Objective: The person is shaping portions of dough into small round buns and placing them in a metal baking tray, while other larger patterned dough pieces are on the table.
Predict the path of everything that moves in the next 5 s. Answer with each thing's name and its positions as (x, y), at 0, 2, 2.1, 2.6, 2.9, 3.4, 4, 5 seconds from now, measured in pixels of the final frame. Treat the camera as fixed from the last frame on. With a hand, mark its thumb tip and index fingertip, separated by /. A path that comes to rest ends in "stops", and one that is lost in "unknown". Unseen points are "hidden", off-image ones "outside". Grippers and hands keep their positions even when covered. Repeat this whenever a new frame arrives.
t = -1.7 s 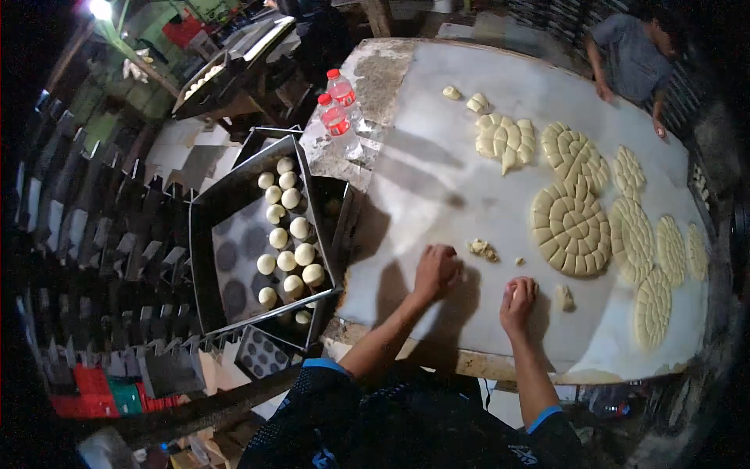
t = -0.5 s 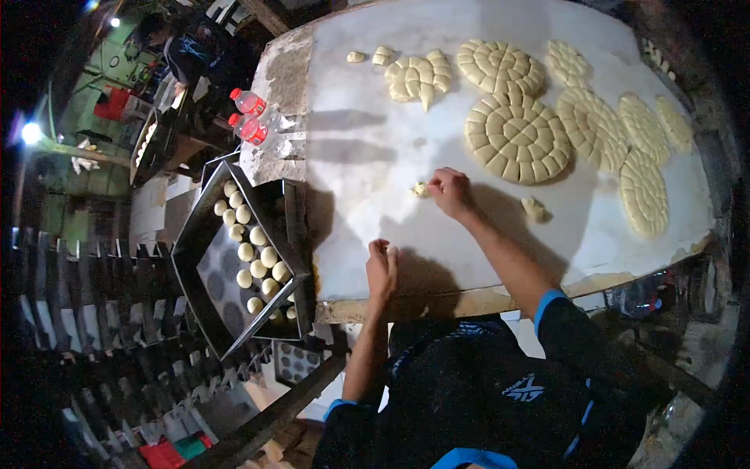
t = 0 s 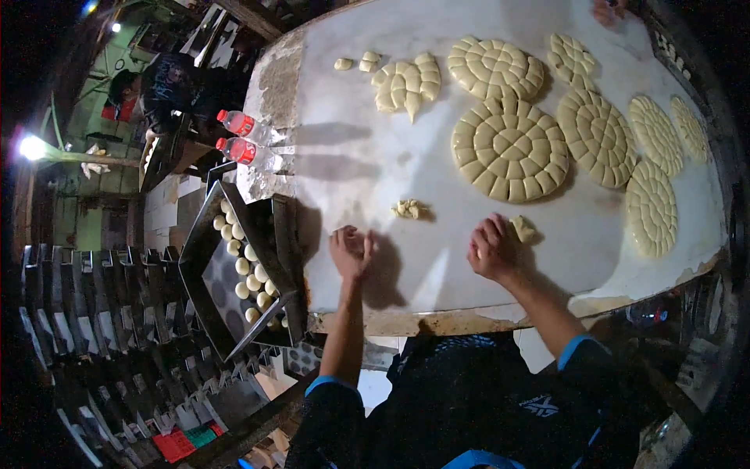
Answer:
round dough bun: hidden hidden hidden hidden (361, 174) (382, 268) hidden hidden
round dough bun: hidden hidden hidden hidden (381, 169) (426, 268) (462, 245) hidden
left hand: (370, 237)/(357, 233) (402, 201)/(396, 186) (394, 128)/(380, 126) (410, 104)/(410, 105) (369, 171)/(362, 173) (383, 269)/(371, 254) (405, 239)/(394, 234) (382, 223)/(377, 217)
right hand: (476, 248)/(482, 242) (448, 241)/(449, 240) (487, 265)/(488, 267) (499, 274)/(501, 273) (495, 262)/(500, 262) (423, 266)/(436, 258) (457, 252)/(462, 246) (456, 222)/(458, 221)

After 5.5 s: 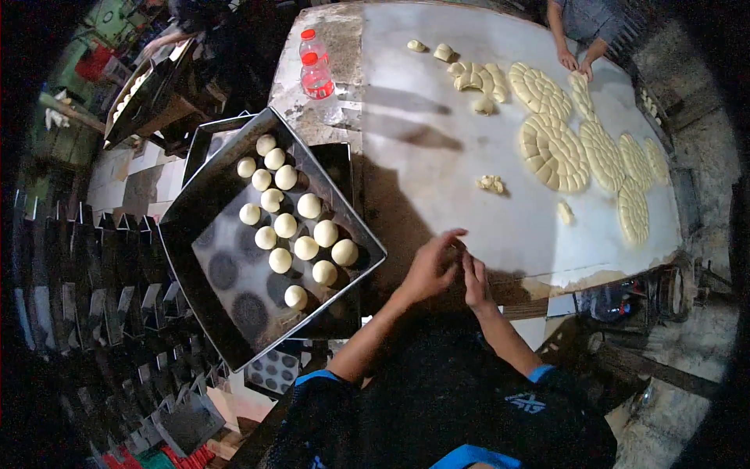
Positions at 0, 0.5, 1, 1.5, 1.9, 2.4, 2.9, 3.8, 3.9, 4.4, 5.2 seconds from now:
round dough bun: hidden hidden hidden (540, 234) hidden hidden hidden (235, 195) stops
left hand: (452, 263)/(459, 233) (462, 285)/(458, 281) (513, 246)/(510, 239) (543, 251)/(542, 252) (471, 254)/(468, 223) (455, 245)/(453, 235) (455, 256)/(458, 234) (193, 179)/(178, 165) (224, 161)/(210, 139) (448, 82)/(431, 89) (446, 164)/(439, 158)
right hand: (462, 250)/(457, 255) (488, 179)/(492, 177) (515, 233)/(513, 237) (539, 225)/(545, 232) (533, 252)/(536, 247) (517, 262)/(519, 256) (518, 235)/(518, 232) (255, 202)/(247, 188) (312, 172)/(312, 163) (528, 256)/(529, 254) (535, 242)/(539, 246)

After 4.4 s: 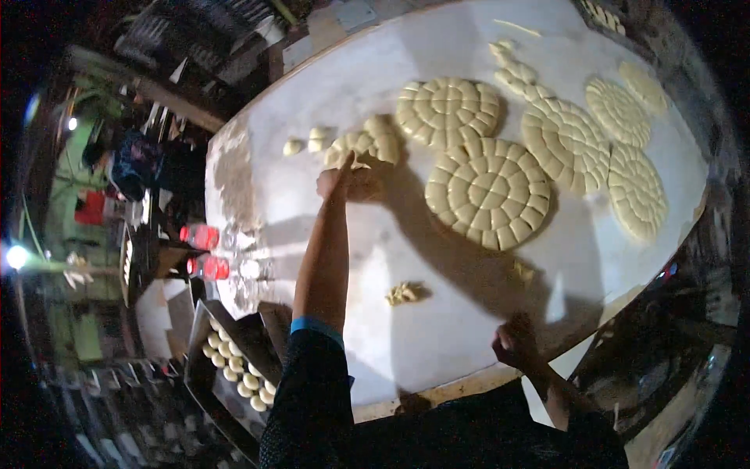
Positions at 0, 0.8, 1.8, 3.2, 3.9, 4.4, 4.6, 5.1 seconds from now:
round dough bun: hidden (362, 268) (475, 313) (456, 332) (454, 331) hidden hidden hidden
left hand: (349, 159)/(342, 169) (364, 275)/(361, 263) (424, 323)/(398, 316) (411, 361)/(407, 345) (418, 369)/(426, 362) (401, 364)/(397, 350) (386, 329)/(381, 322) (397, 324)/(387, 317)
right hand: (496, 330)/(496, 329) (500, 316)/(505, 319) (471, 318)/(481, 310) (449, 314)/(444, 321) (441, 327)/(454, 323) (504, 328)/(506, 320) (466, 315)/(468, 311) (469, 288)/(471, 282)

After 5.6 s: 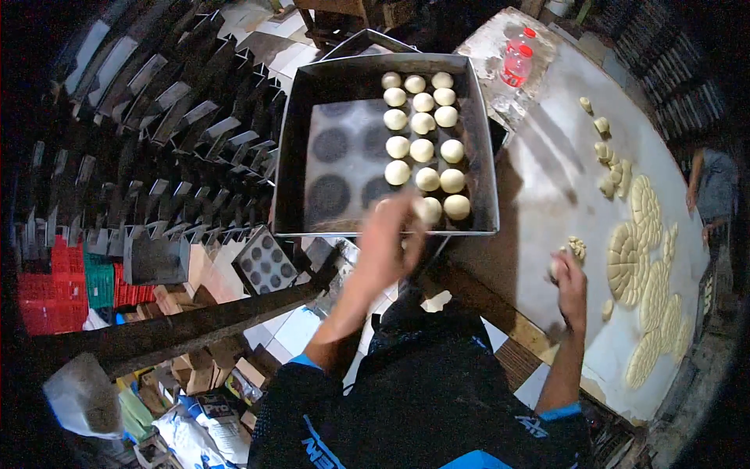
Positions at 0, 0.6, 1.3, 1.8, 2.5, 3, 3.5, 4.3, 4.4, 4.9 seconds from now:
round dough bun: (382, 208) (355, 215) stops
round dough bun: (555, 269) (364, 185) stops
round dough bun: hidden hidden (569, 149) (518, 214) (531, 281) hidden hidden hidden hidden hidden
round dough bun: hidden hidden hidden (533, 234) (544, 287) hidden hidden hidden hidden hidden
left hand: (422, 231)/(417, 199) (474, 233)/(465, 207) (582, 156)/(576, 152) (531, 224)/(527, 222) (543, 296)/(551, 265) (461, 260)/(461, 248) (484, 256)/(480, 254) (517, 261)/(521, 254) (508, 267)/(514, 260) (510, 291)/(525, 278)
right hand: (555, 268)/(552, 262) (555, 243)/(559, 246) (576, 332)/(578, 336) (578, 313)/(577, 314) (545, 293)/(538, 282) (566, 335)/(572, 329) (568, 324)/(574, 317) (564, 293)/(566, 294) (570, 296)/(567, 298) (524, 279)/(525, 282)

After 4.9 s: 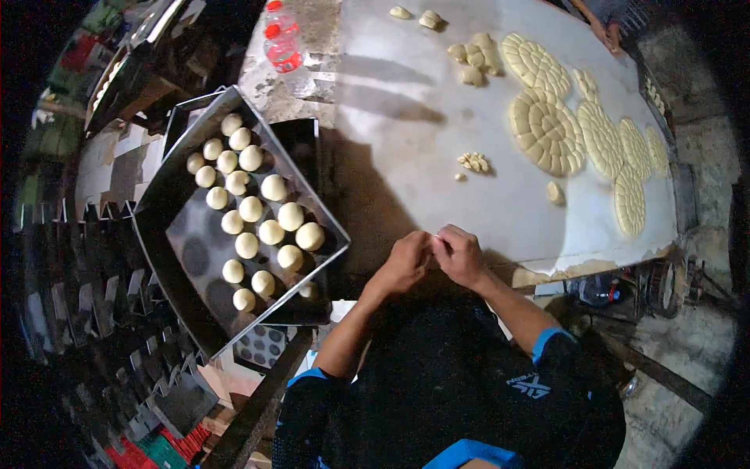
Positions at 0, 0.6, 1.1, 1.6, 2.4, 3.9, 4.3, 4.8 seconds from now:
round dough bun: hidden hidden hidden (508, 209) (211, 212) stops
round dough bun: hidden hidden hidden hidden hidden (440, 150) (421, 206) hidden
round dough bun: hidden hidden hidden hidden hidden (440, 171) (447, 229) (523, 225)
left hand: (428, 259)/(436, 237) (406, 255)/(403, 242) (427, 213)/(420, 206) (453, 224)/(458, 208) (222, 240)/(181, 224) (444, 134)/(444, 141) (426, 206)/(418, 196) (440, 198)/(424, 186)
right hand: (436, 239)/(440, 239) (485, 181)/(484, 174) (501, 218)/(504, 212) (505, 208)/(506, 206) (224, 222)/(212, 210) (524, 221)/(528, 221) (454, 216)/(462, 211) (516, 225)/(524, 216)

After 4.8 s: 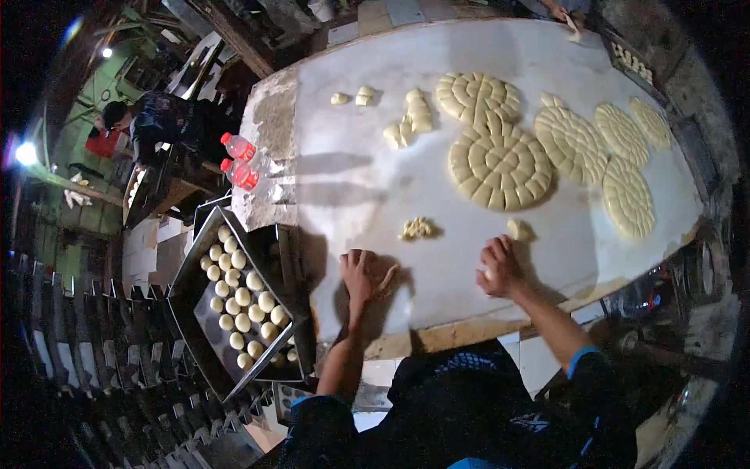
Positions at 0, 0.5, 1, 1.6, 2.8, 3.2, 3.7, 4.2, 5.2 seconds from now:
round dough bun: (487, 273) hidden hidden hidden hidden hidden hidden hidden (198, 277)
left hand: (392, 267)/(376, 260) (390, 267)/(388, 259) (383, 253)/(380, 245) (384, 306)/(377, 279) (447, 285)/(444, 278) (455, 246)/(444, 243) (381, 286)/(374, 280) (368, 283)/(365, 274) (217, 292)/(188, 282)
right hand: (480, 275)/(486, 264) (468, 255)/(471, 248) (460, 231)/(463, 228) (397, 292)/(401, 296) (445, 269)/(448, 266) (478, 250)/(487, 248) (486, 260)/(489, 251) (463, 246)/(464, 240) (206, 282)/(200, 274)

